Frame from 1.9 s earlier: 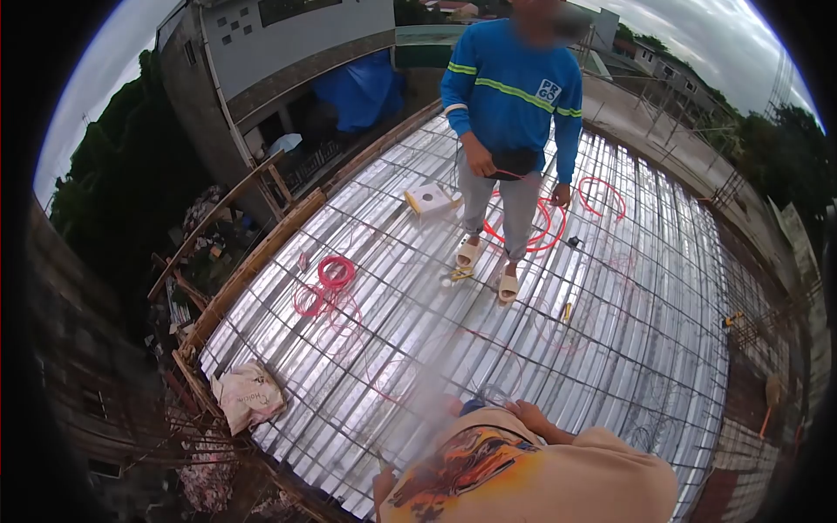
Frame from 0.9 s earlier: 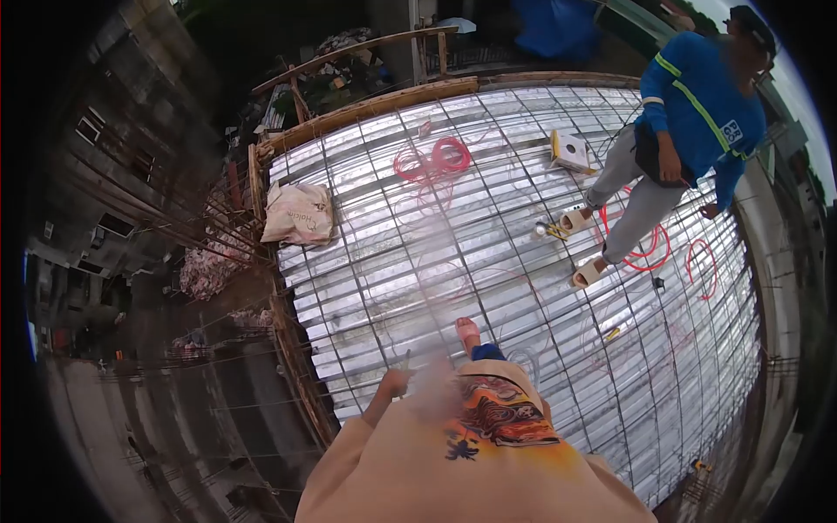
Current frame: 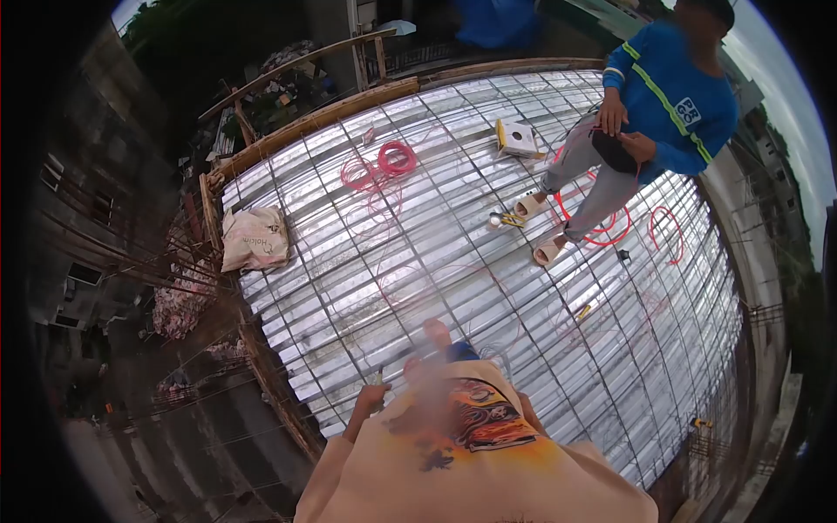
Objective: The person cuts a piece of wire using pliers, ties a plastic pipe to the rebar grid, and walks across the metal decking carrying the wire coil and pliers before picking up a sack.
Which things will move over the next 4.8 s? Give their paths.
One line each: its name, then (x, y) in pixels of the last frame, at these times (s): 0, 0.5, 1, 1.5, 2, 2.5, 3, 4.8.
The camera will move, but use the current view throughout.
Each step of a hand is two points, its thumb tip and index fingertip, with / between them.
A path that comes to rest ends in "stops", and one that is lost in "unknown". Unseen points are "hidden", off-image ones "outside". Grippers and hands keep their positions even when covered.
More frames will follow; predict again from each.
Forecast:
coil of silver tie wire: (494, 362) (495, 361) (495, 364) (498, 370) (478, 361) (430, 308) (378, 192) hidden
green-handled pliers: (379, 379) (379, 373) (381, 377) (384, 372) (374, 391) (345, 373) (252, 222) hidden
left hand: (390, 393)/(386, 388) (390, 381)/(384, 393) (392, 384)/(386, 395) (396, 382)/(388, 390) (382, 397)/(374, 404) (352, 380)/(348, 391) (261, 224)/(258, 236) unknown
right hand: (508, 395)/(511, 404) (505, 394)/(509, 400) (506, 395)/(508, 396) (502, 395)/(505, 399) (484, 383)/(491, 389) (446, 324)/(458, 338) (389, 204)/(400, 219) unknown

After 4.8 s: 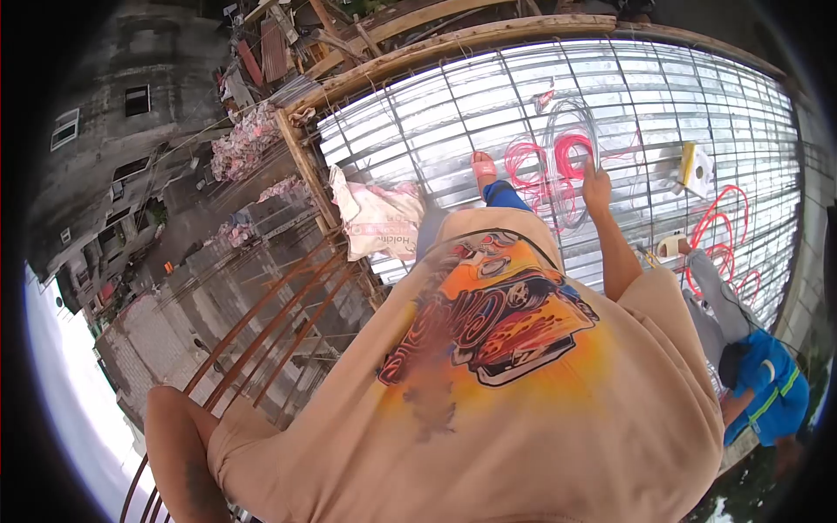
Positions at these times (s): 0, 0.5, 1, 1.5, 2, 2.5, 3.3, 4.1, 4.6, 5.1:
coil of silver tie wire: hidden hidden (507, 119) (430, 45) outside (303, 86) hidden (357, 175) (335, 206) (308, 235)
green-handled pliers: hidden hidden hidden (101, 276) (329, 66) (310, 51) hidden (368, 168) (325, 188) (313, 223)
white and pink cement sack: (381, 218) (381, 218) (381, 218) (381, 218) (381, 218) (381, 218) (384, 209) (389, 215) (388, 219) (427, 255)

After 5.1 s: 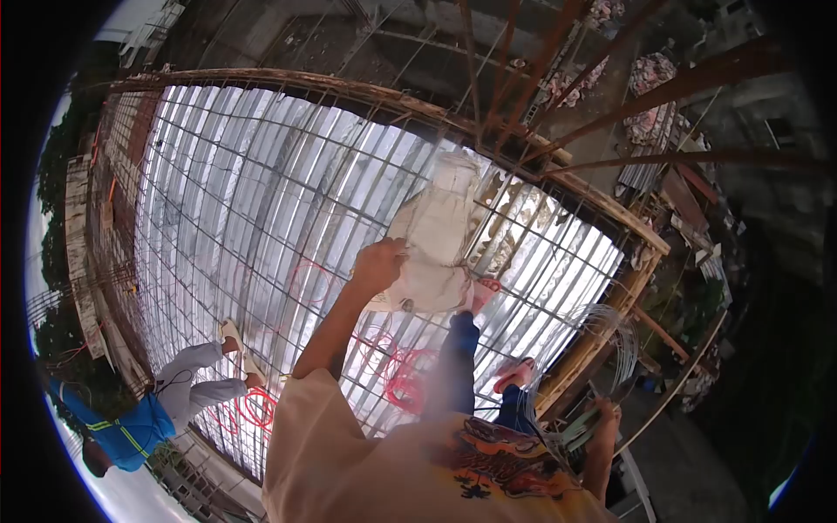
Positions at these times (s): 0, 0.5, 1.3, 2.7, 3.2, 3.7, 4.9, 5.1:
coil of silver tie wire: (591, 362) (583, 341) (562, 328) (602, 334) (431, 221) (439, 199) (416, 195) (416, 195)
green-handled pliers: (583, 421) (588, 403) (610, 367) (482, 388) (414, 385) (443, 381) (449, 224) (449, 224)
white and pink cement sack: (432, 242) (329, 139) (353, 123) stops
left hand: (403, 259)/(400, 250) (265, 133)/(263, 121) (610, 409)/(612, 386) (501, 414)/(495, 410) (432, 405)/(420, 402) (446, 389)/(437, 388) (462, 250)/(449, 252) (486, 294)/(472, 300)
right hand: (602, 398)/(597, 399) (590, 387)/(584, 393) (628, 384)/(612, 383) (612, 352)/(608, 358) (439, 221)/(435, 228) (462, 221)/(461, 224) (533, 396)/(550, 386) (538, 397)/(553, 390)

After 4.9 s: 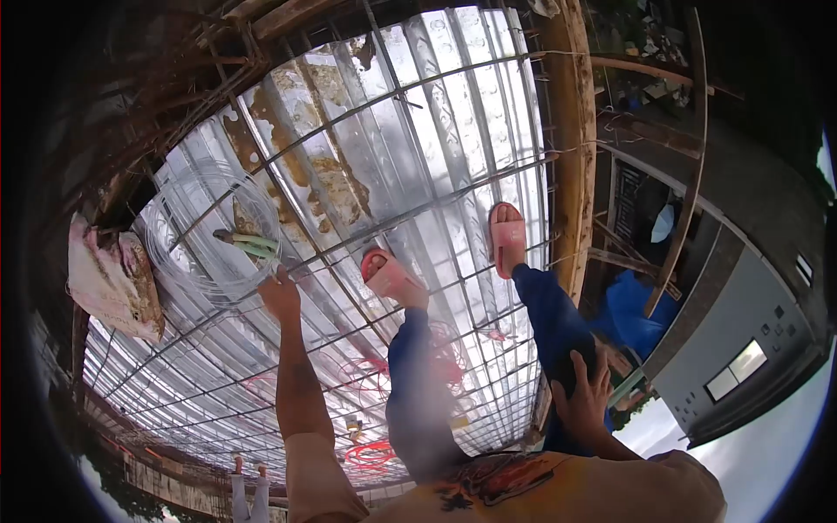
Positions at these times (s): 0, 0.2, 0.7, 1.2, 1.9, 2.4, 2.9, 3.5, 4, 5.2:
thin yellow stick-like tool: hidden hidden hidden hidden (671, 301) (700, 277) hidden hidden hidden hidden
left hand: (281, 266)/(278, 281) (361, 298)/(358, 314) (520, 364)/(509, 354) (618, 394)/(623, 371) (665, 321)/(669, 301) (690, 306)/(695, 277) (693, 204)/(688, 175) (590, 173)/(580, 139) (638, 143)/(617, 114) (614, 166)/(606, 145)
right hand: (558, 392)/(575, 358) (568, 386)/(584, 354) (593, 376)/(603, 354) (622, 359)/(624, 341) (647, 340)/(644, 328) (649, 349)/(645, 331) (737, 157)/(724, 163) (704, 125)/(703, 132) (700, 120)/(701, 128) (701, 127)/(700, 134)

